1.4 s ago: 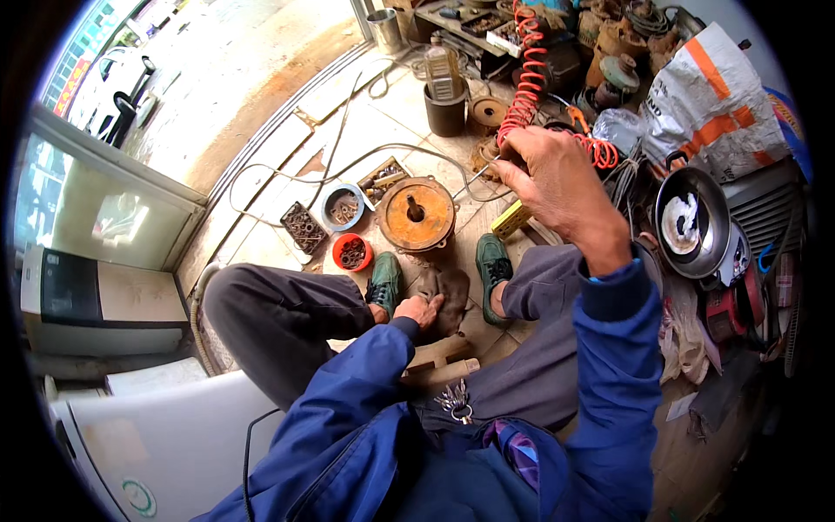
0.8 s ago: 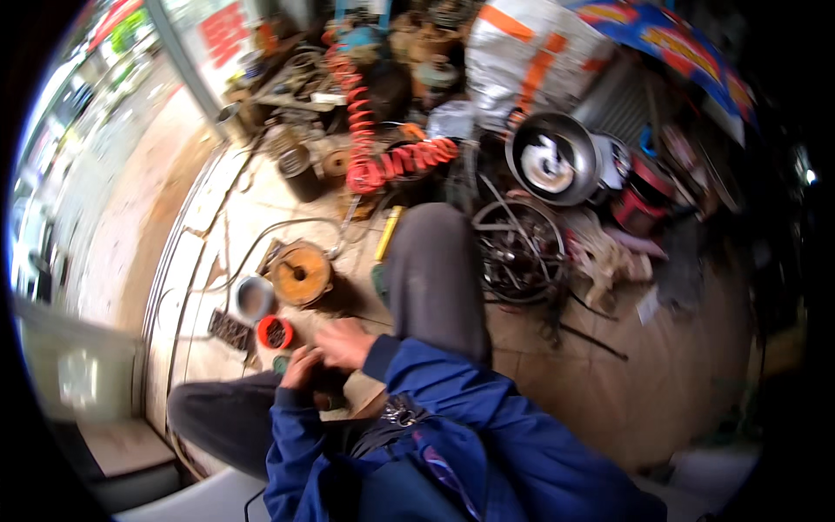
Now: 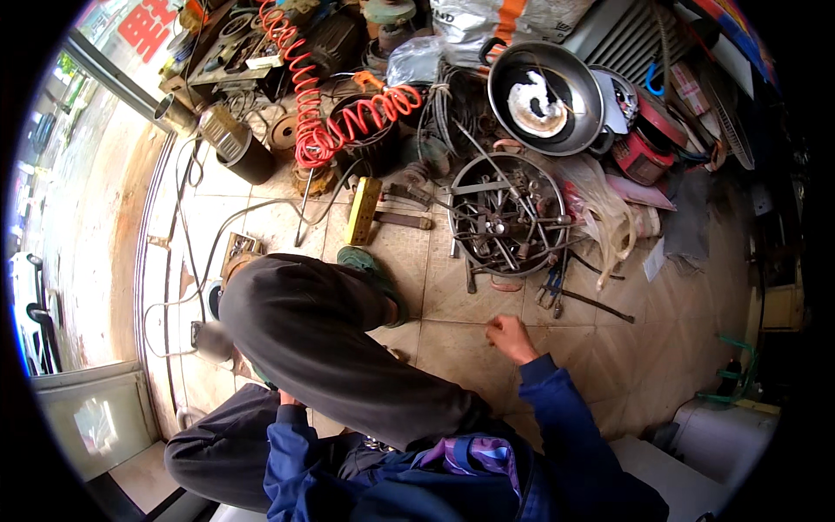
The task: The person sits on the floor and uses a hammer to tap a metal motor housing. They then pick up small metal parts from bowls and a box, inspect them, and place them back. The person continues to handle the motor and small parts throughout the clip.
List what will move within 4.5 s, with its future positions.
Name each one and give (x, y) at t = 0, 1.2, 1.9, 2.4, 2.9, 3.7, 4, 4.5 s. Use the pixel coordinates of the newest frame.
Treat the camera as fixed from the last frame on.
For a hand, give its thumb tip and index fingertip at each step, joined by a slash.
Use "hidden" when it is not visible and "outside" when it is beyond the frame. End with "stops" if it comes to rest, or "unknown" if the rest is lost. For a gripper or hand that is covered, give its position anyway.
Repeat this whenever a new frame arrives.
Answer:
claw hammer: (395, 219) hidden outside (255, 339) (269, 343) (259, 352) (267, 353) (268, 334)
rusty motor with round plate and shaft: (239, 268) (239, 268) (255, 302) (253, 300) (267, 286) stops
brown rag: hidden (334, 349) (324, 364) stops
left hand: (310, 365)/(310, 358) (336, 356)/(328, 351) (294, 318)/(254, 310) (289, 310)/(249, 300) (304, 308)/(292, 303) (331, 308)/(299, 306) stops
right hand: (484, 329)/(485, 329) (445, 237)/(446, 229) (316, 38)/(324, 9) (309, 332)/(318, 329) (320, 335)/(329, 328) (309, 340)/(319, 331) (316, 341)/(325, 331) (317, 329)/(326, 320)

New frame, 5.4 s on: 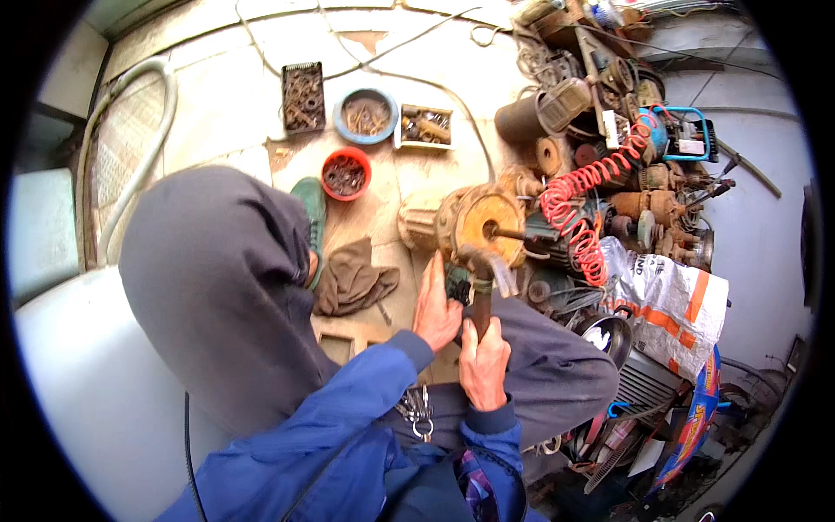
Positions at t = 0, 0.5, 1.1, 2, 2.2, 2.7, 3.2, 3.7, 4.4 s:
claw hammer: (483, 298) (490, 328) (494, 339) (515, 283) (514, 289) (516, 291) (521, 306) (535, 311) (568, 265)
rusty motor with round plate and shaft: (472, 227) (480, 233) (474, 226) (470, 220) (469, 219) (471, 218) (471, 219) (477, 221) (490, 263)
left hand: (450, 300)/(436, 252) (441, 219)/(453, 203) (451, 216)/(462, 201) (457, 208)/(463, 203) (455, 208)/(462, 203) (442, 200)/(452, 193) (457, 211)/(460, 205) (463, 209)/(465, 201) (450, 272)/(451, 263)
right hand: (470, 325)/(477, 326) (466, 342)/(473, 342) (472, 345)/(475, 350) (496, 299)/(497, 307) (489, 302)/(492, 310) (487, 300)/(491, 304) (487, 308)/(486, 315) (515, 296)/(514, 294) (538, 273)/(546, 282)

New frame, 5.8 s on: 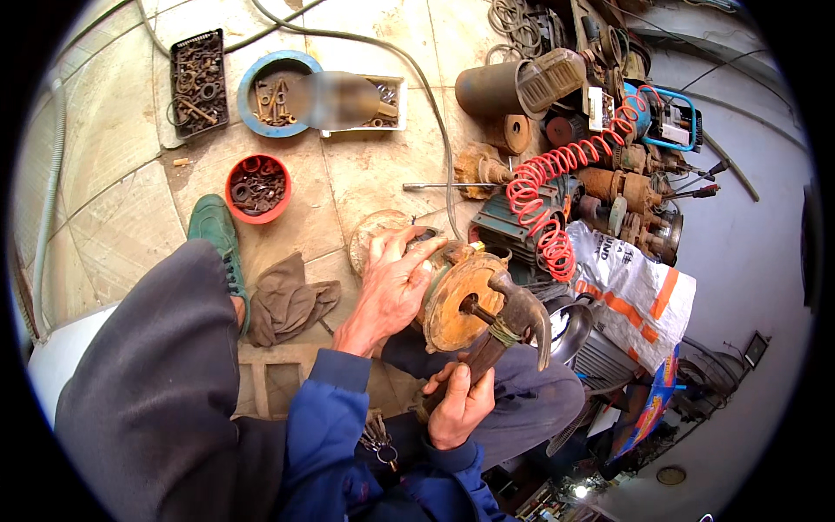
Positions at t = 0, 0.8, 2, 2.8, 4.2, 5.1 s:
claw hammer: (488, 348) (485, 336) (483, 340) (482, 366) (458, 310) (439, 329)
rusty motor with round plate and shaft: (446, 290) (445, 284) (444, 284) (440, 278) (432, 254) (439, 271)
left hand: (425, 271)/(439, 240) (434, 259)/(442, 240) (435, 262)/(438, 239) (371, 258)/(373, 252) (388, 306)/(378, 266) (360, 247)/(372, 239)
right hand: (464, 362)/(458, 358) (458, 355)/(455, 358) (458, 352)/(457, 352) (456, 379)/(448, 381) (456, 300)/(460, 291) (424, 320)/(433, 308)

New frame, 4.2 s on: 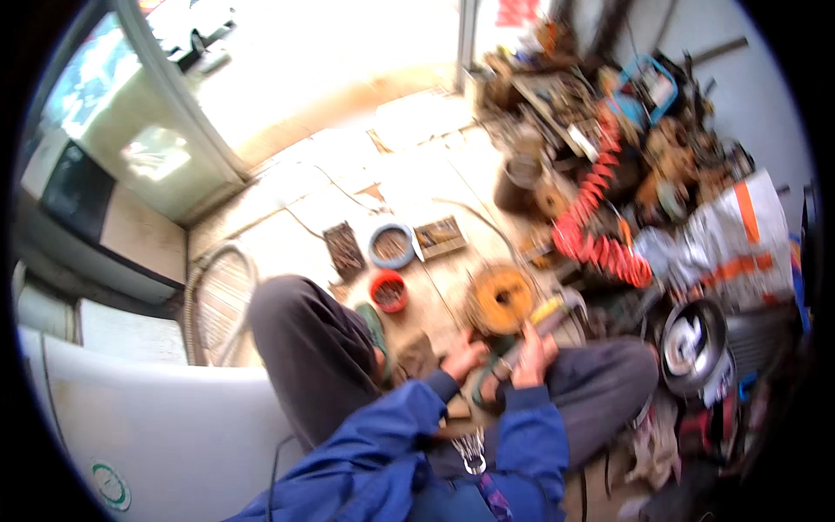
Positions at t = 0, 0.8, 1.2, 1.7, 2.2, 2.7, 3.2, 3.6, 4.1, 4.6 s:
claw hammer: (538, 331) (517, 341) (539, 343) (536, 367) (508, 355) (513, 307) (491, 306) (488, 305) (531, 335) (514, 358)
left hand: (487, 346)/(480, 327) (447, 300)/(457, 298) (479, 342)/(468, 314) (490, 340)/(464, 314) (462, 318)/(464, 285) (461, 322)/(464, 286) (462, 321)/(465, 287) (456, 322)/(456, 287) (484, 337)/(457, 285) (480, 330)/(457, 288)
right hand: (529, 322)/(534, 318) (499, 334)/(508, 328) (517, 345)/(524, 337) (510, 379)/(515, 376) (489, 373)/(495, 377) (492, 319)/(504, 323) (483, 327)/(498, 330) (478, 327)/(493, 327) (514, 356)/(521, 360) (502, 376)/(511, 374)

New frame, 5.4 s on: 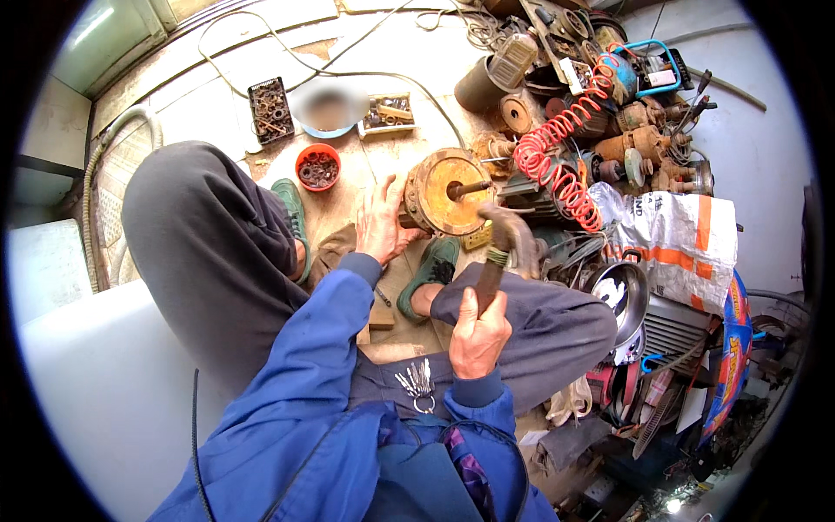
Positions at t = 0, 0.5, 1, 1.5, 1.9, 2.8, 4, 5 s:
claw hammer: (491, 277) (519, 218) (491, 180) (441, 241) (500, 261) (472, 288) (459, 244) (497, 182)
rusty motor with round plate and shaft: (445, 193) (434, 191) (435, 194) (423, 184) (439, 184) (440, 183) (436, 183) (445, 182)
left hand: (421, 235)/(403, 177) (398, 213)/(378, 185) (407, 194)/(409, 206) (446, 140)/(424, 144) (391, 208)/(372, 176) (411, 216)/(396, 191) (409, 219)/(389, 188) (415, 188)/(419, 198)
right hand: (466, 288)/(475, 293) (495, 231)/(501, 236) (476, 184)/(478, 186) (431, 224)/(433, 225) (486, 246)/(486, 243) (447, 302)/(448, 305) (446, 263)/(457, 264) (477, 180)/(476, 181)

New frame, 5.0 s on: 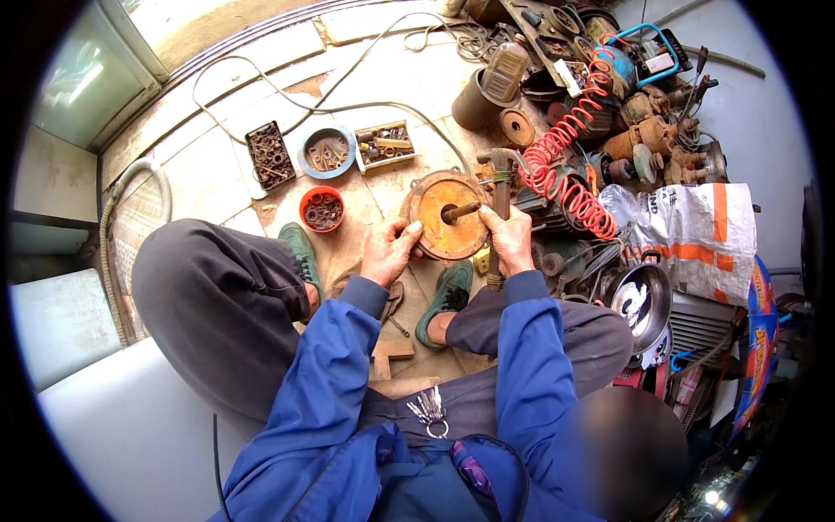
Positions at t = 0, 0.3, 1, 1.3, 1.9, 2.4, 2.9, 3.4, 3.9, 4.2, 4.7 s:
claw hammer: (501, 206) (491, 261) (512, 313) (502, 317) (506, 295) (472, 276) (559, 322) hidden hidden hidden hidden
rusty motor with round plate and shaft: (446, 215) (454, 217) (451, 217) (452, 217) (447, 218) (444, 216) (450, 219) (468, 221) stops
left hand: (418, 223)/(423, 232) (439, 180)/(428, 187) (426, 264)/(414, 213) (430, 252)/(420, 208) (429, 251)/(423, 216) (428, 248)/(421, 213) (429, 252)/(418, 221) (393, 257)/(382, 252) (379, 247)/(371, 243) (405, 132)/(393, 121) (302, 103)/(295, 76)
right hand: (480, 207)/(480, 208) (479, 244)/(481, 241) (489, 309)/(487, 310) (478, 323)/(477, 326) (485, 301)/(487, 307) (461, 289)/(475, 296) (543, 334)/(536, 341) (506, 401)/(506, 407) (457, 394)/(459, 395) (583, 328)/(585, 326) (513, 237)/(519, 234)

